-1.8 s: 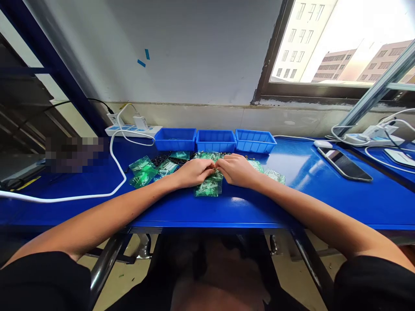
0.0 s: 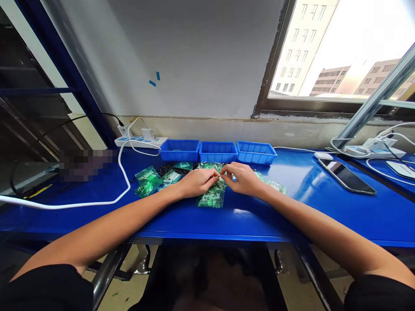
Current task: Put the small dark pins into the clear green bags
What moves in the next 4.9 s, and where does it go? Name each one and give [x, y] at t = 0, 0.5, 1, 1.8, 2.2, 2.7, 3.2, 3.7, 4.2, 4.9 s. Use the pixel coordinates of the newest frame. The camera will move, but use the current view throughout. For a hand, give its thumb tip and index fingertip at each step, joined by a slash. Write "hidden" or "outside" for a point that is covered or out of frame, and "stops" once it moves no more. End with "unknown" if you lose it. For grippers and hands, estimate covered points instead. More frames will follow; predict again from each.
clear green bag: hidden hidden hidden hidden hidden hidden [208, 168] [208, 168] [204, 167] [220, 173]
small dark pin: [220, 175] [220, 176] [251, 150] [273, 149] [274, 149] [273, 150] hidden hidden hidden hidden
left hand: [218, 179]/[217, 182] [217, 179]/[218, 181] [218, 181]/[221, 177] [218, 183]/[221, 177] [218, 183]/[221, 178] [218, 183]/[222, 177] [194, 156]/[196, 154] [200, 164]/[201, 164] [198, 161]/[198, 164] [220, 174]/[218, 175]
right hand: [223, 177]/[220, 177] [225, 176]/[221, 178] [255, 149]/[253, 150] [277, 150]/[274, 152] [277, 151]/[274, 152] [276, 151]/[272, 152] [273, 148]/[268, 149] [257, 151]/[255, 153] [234, 171]/[233, 173] [224, 172]/[223, 177]

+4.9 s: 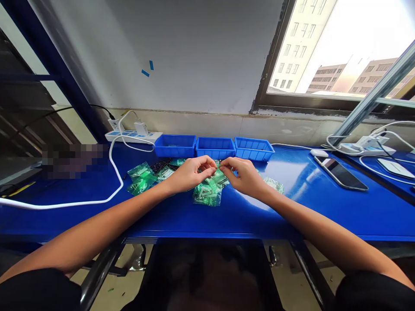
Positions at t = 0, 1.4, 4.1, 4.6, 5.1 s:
left hand: [218, 171]/[216, 172] [214, 162]/[210, 165] unknown
right hand: [222, 169]/[221, 174] [221, 172]/[216, 167] [226, 165]/[223, 164] [223, 169]/[218, 167] [224, 169]/[221, 165]

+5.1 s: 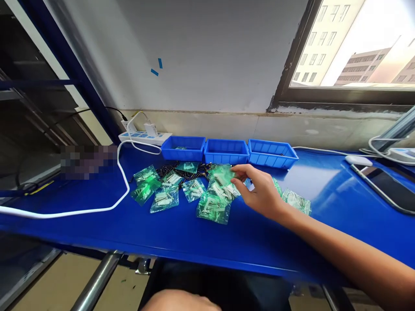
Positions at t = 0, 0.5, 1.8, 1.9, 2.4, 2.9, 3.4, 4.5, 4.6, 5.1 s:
clear green bag: [223, 175] [237, 173] [226, 187] [225, 189] [225, 194] [226, 192] [223, 196] [226, 195] [223, 187] [216, 189]
left hand: outside [235, 173]/[233, 158] [219, 182]/[221, 181] [219, 182]/[221, 182] [221, 188]/[220, 190] [223, 189]/[222, 186] [225, 196]/[220, 191] [224, 192]/[221, 190] [222, 186]/[219, 185] [223, 206]/[220, 190]
right hand: [235, 179]/[231, 175] [238, 174]/[235, 166] [229, 186]/[228, 186] [230, 185]/[230, 188] [227, 186]/[230, 188] [228, 184]/[229, 185] [224, 190]/[226, 189] [224, 182]/[233, 189] [224, 181]/[231, 188] [222, 188]/[228, 196]

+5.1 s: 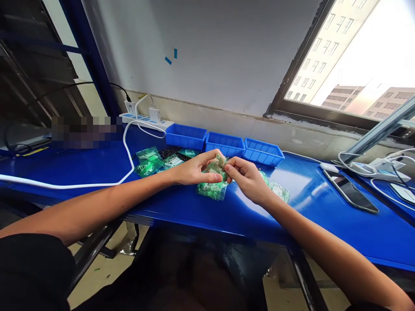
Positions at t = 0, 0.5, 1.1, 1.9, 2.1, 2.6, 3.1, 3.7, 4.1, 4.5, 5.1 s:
clear green bag: [218, 168] [219, 163] [220, 168] [219, 169] [219, 168] [217, 171] [216, 174] [217, 178] stops
left hand: [224, 180]/[221, 169] [223, 183]/[222, 166] [219, 162]/[223, 162] [224, 165]/[217, 166] [223, 164]/[217, 161] [221, 165]/[213, 157] [222, 169]/[215, 164] [222, 170]/[216, 167] [222, 168]/[213, 165] [224, 167]/[217, 160] [224, 168]/[218, 163]
right hand: [223, 167]/[226, 176] [227, 163]/[228, 166] [227, 165]/[227, 168] [225, 166]/[225, 170] [225, 166]/[226, 170] [224, 167]/[225, 171] [222, 172]/[224, 176] [222, 171]/[224, 177] [223, 169]/[225, 176] stops

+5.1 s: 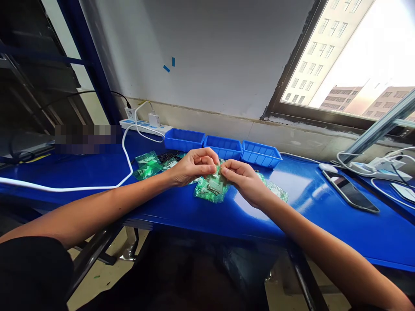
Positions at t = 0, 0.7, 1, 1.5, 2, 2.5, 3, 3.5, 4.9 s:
left hand: [220, 170]/[215, 165] [223, 176]/[214, 166] [225, 176]/[215, 167] [224, 175]/[214, 167] [219, 173]/[214, 169] [218, 174]/[212, 172] [219, 173]/[219, 167] [221, 171]/[219, 166] [220, 172]/[220, 171]

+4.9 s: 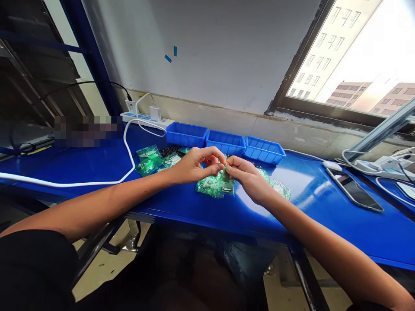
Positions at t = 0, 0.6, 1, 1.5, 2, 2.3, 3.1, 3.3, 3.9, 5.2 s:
left hand: [223, 167]/[223, 167] [222, 172]/[223, 171] [225, 177]/[224, 172] [224, 176]/[223, 172] [224, 175]/[220, 172] [224, 170]/[221, 168] [224, 169]/[227, 161] [223, 166]/[224, 163] [227, 172]/[220, 170] [227, 164]/[221, 163]

